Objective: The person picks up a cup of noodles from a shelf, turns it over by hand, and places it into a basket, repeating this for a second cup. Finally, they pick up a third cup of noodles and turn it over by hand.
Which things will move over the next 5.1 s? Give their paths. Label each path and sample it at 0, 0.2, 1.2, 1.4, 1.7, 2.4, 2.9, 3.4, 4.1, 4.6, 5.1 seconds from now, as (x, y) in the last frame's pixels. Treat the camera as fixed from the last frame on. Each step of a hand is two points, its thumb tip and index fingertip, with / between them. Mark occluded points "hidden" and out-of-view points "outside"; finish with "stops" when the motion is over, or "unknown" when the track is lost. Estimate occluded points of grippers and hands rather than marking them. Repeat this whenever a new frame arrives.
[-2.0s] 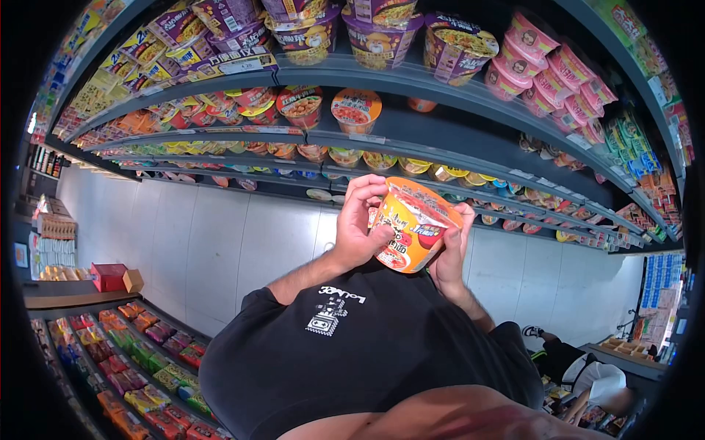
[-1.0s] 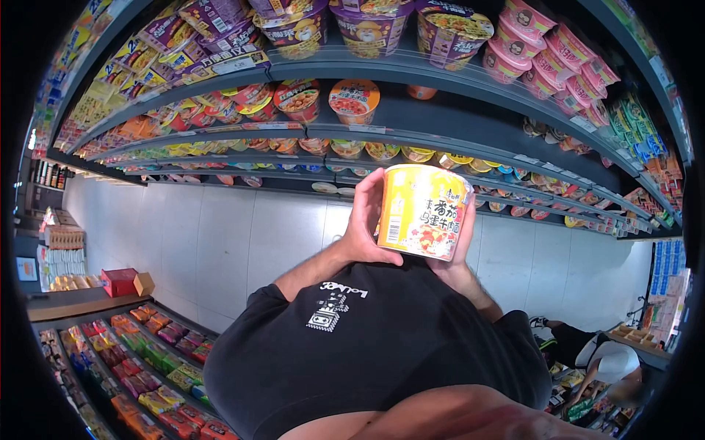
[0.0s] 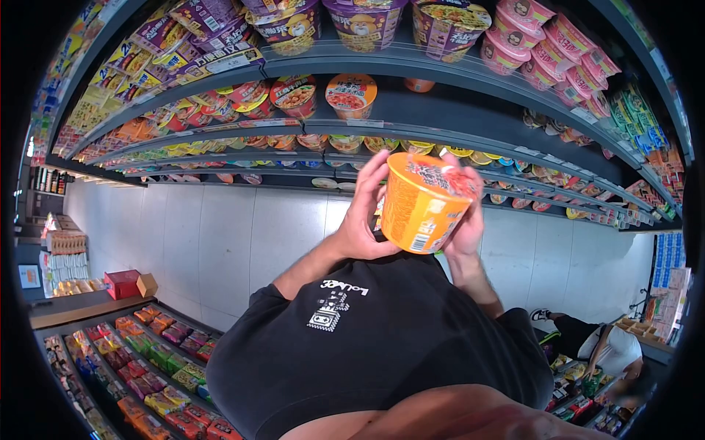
orange-yellow noodle cup: (425, 203) (426, 195) (410, 194) (409, 192) (416, 193) (413, 207) (416, 194) (418, 202) (405, 200) (392, 187) (380, 202)
left hand: (408, 247)/(383, 163) (404, 250)/(379, 163) (409, 241)/(364, 161) (409, 251)/(365, 160) (411, 254)/(371, 161) (418, 256)/(426, 214) (417, 238)/(374, 171) (382, 215)/(380, 159) (376, 196)/(399, 185) (324, 178)/(381, 164) (342, 177)/(386, 176)
right hand: (474, 191)/(463, 168) (478, 211)/(480, 167) (462, 209)/(445, 176) (465, 210)/(446, 177) (468, 217)/(454, 182) (444, 257)/(460, 201) (472, 209)/(450, 178) (477, 193)/(453, 179) (394, 245)/(416, 215) (384, 261)/(376, 247) (400, 246)/(418, 220)

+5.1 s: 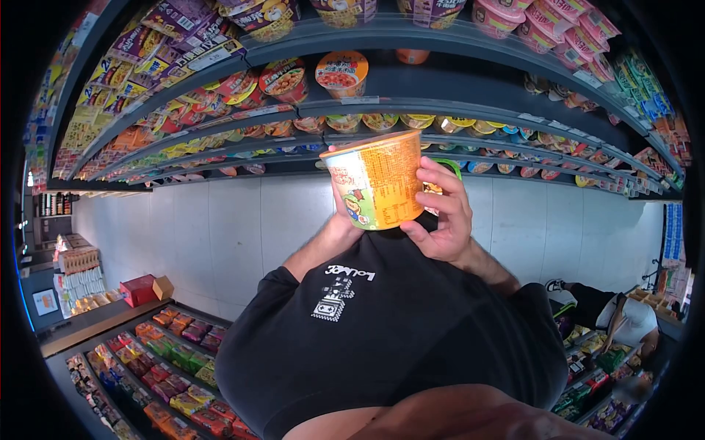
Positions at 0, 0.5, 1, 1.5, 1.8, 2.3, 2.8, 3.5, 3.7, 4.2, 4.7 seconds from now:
orange-yellow noodle cup: (378, 180) (375, 176) (401, 172) (449, 184) (457, 223) (412, 188) (414, 179) stops
left hand: (339, 158)/(384, 153) (334, 163)/(370, 150) (371, 192)/(363, 144) (390, 190)/(392, 165) (336, 235)/(336, 224) (312, 228)/(306, 225) (318, 222)/(311, 222) (320, 226)/(317, 224) (334, 221)/(331, 215) (356, 98)/(319, 75) (354, 85)/(326, 69)
right hand: (402, 226)/(418, 197) (403, 229)/(410, 217) (448, 195)/(435, 153) (457, 184)/(451, 186) (462, 222)/(461, 227) (413, 188)/(420, 191) (416, 182)/(416, 191) (424, 216)/(424, 215) (449, 221)/(448, 221) (431, 204)/(433, 200) (445, 203)/(447, 199)

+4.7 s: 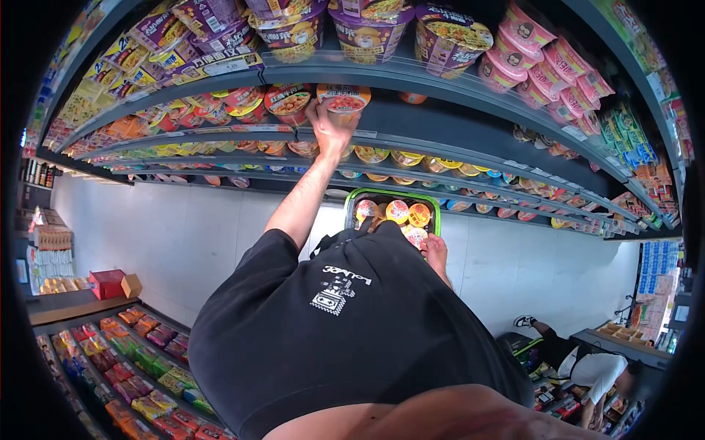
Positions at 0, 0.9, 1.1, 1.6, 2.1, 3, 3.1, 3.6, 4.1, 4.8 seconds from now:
orange-yellow noodle cup: (343, 106) (403, 215) (412, 222) (416, 225) (414, 232) (406, 228) stops
left hand: (358, 119)/(334, 99) (389, 233)/(380, 168) (393, 224)/(395, 176) (385, 208)/(403, 182) (374, 212)/(412, 209) (372, 215)/(405, 184) (372, 205)/(404, 182) (372, 205)/(395, 175) (379, 214)/(391, 172) (374, 215)/(383, 177)
right hand: (426, 239)/(427, 235) (437, 223)/(442, 195) (451, 221)/(447, 199) (454, 208)/(449, 205) (457, 224)/(451, 213) (459, 219)/(459, 212) (460, 219)/(459, 212) (459, 218)/(456, 205) (445, 235)/(439, 197) (451, 227)/(439, 197)

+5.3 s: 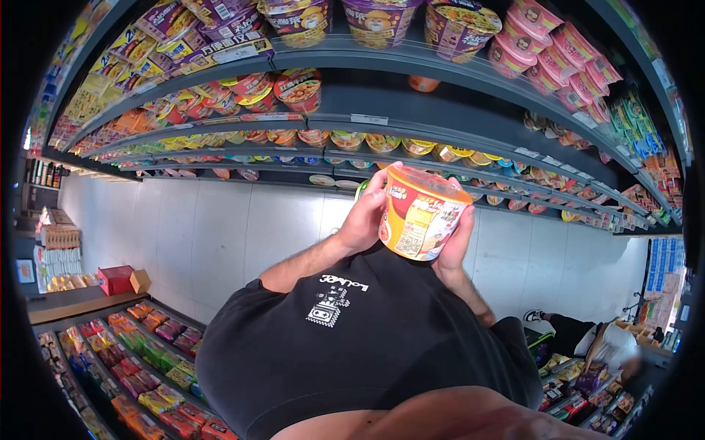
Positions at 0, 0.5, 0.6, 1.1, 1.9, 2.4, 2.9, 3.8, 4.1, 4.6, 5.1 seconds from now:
orange-yellow noodle cup: (423, 212) (420, 210) (420, 208) (417, 202) (428, 199) (428, 198) (427, 199) (418, 197) (403, 191) (389, 179) (427, 171)
left hand: (386, 194)/(400, 164) (385, 196)/(395, 159) (383, 194)/(395, 156) (378, 184)/(393, 153) (381, 187)/(387, 149) (384, 185)/(382, 149) (390, 198)/(384, 148) (376, 181)/(403, 163) (364, 181)/(386, 158) (344, 168)/(370, 145) (389, 170)/(391, 139)
right hand: (473, 209)/(454, 181) (471, 206)/(461, 198) (471, 206)/(460, 198) (449, 222)/(459, 188) (462, 224)/(460, 186) (467, 215)/(463, 180) (473, 209)/(458, 183) (463, 205)/(455, 188) (451, 200)/(443, 185) (429, 193)/(424, 173) (464, 182)/(453, 164)

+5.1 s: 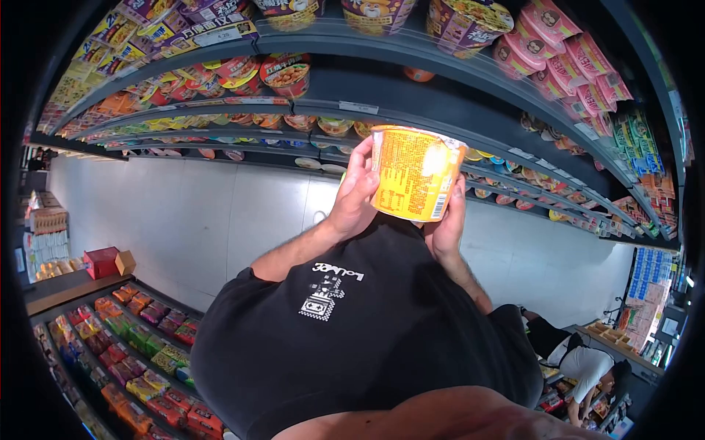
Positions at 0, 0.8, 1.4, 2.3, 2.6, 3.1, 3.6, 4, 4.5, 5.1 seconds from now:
orange-yellow noodle cup: (416, 174) (406, 175) (399, 178) (401, 180) (400, 177) (425, 179) (428, 172) (416, 188) (438, 245) (393, 214)
left hand: (375, 173)/(380, 137) (366, 185)/(364, 143) (359, 187)/(359, 143) (360, 195)/(359, 137) (356, 193)/(353, 140) (377, 199)/(378, 157) (385, 204)/(392, 153) (395, 195)/(387, 162) (343, 212)/(340, 205) (280, 225)/(277, 222)
right hand: (455, 188)/(444, 166) (442, 189)/(438, 168) (436, 192)/(434, 171) (437, 204)/(446, 186) (437, 206)/(445, 188) (457, 210)/(461, 193) (455, 229)/(464, 195) (430, 190)/(428, 175) (439, 250)/(437, 248) (391, 219)/(388, 220)

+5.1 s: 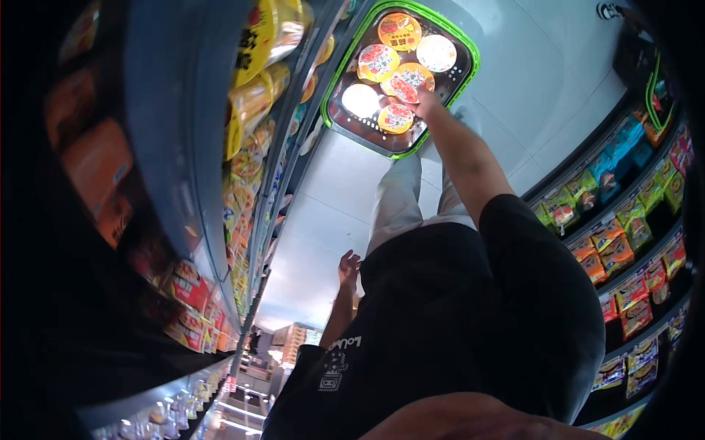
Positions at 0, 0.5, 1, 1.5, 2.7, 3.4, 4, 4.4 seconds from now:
red noodle cup: (189, 286) (189, 286) (189, 286) (189, 286) (183, 300) (271, 437) outside outside
left hand: (354, 258)/(352, 250) (354, 255)/(353, 250) (347, 247)/(351, 243) (343, 236)/(340, 230) (187, 306)/(183, 327) outside/(232, 420) outside/(246, 431) outside
right hand: (418, 86)/(418, 87) (420, 83)/(441, 77) (461, 130)/(467, 112) (312, 343)/(279, 351) outside outside outside outside

